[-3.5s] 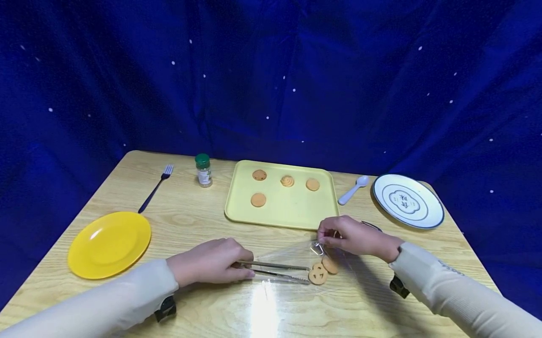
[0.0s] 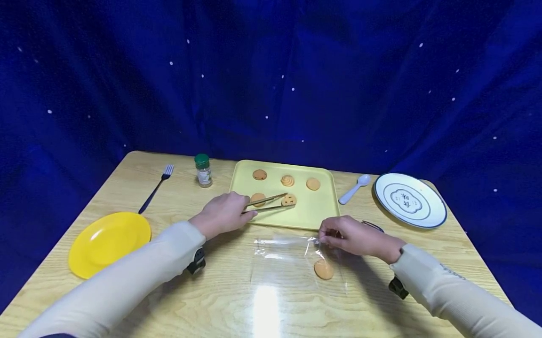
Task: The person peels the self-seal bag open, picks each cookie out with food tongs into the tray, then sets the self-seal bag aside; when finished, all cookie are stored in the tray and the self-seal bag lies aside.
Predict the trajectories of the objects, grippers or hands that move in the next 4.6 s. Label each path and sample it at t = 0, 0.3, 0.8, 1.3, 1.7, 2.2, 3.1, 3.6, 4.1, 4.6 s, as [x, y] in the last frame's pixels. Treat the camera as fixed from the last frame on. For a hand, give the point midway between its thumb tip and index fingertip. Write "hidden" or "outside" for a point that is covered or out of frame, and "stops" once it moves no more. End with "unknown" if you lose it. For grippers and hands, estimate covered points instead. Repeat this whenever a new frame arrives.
metal food tongs: [258, 205] [256, 206] [203, 235] [216, 251] [206, 252] [229, 255] [273, 261] [258, 262] [199, 251] [246, 213]
plain round cookie: [324, 269] [324, 269] [324, 269] [324, 269] [324, 269] [324, 269] [321, 271] [309, 269] [255, 247] [290, 204]
left hand: [252, 212] [250, 210] [201, 238] [209, 256] [204, 256] [222, 261] [257, 263] [244, 265] [189, 256] [237, 220]

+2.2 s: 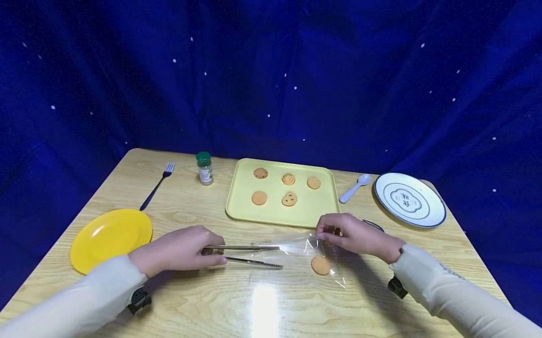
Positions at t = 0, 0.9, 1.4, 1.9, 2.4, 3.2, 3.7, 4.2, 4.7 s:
metal food tongs: [230, 253] [274, 258] [260, 260] [201, 248] [247, 211] [282, 209] [281, 207] [234, 200] [192, 245]
plain round cookie: [321, 265] [322, 267] [310, 266] [257, 244] [291, 202] [317, 202] stops
left hand: [224, 258] [259, 260] [245, 262] [191, 253] [238, 218] [277, 214] [277, 215] [231, 214] [201, 241]

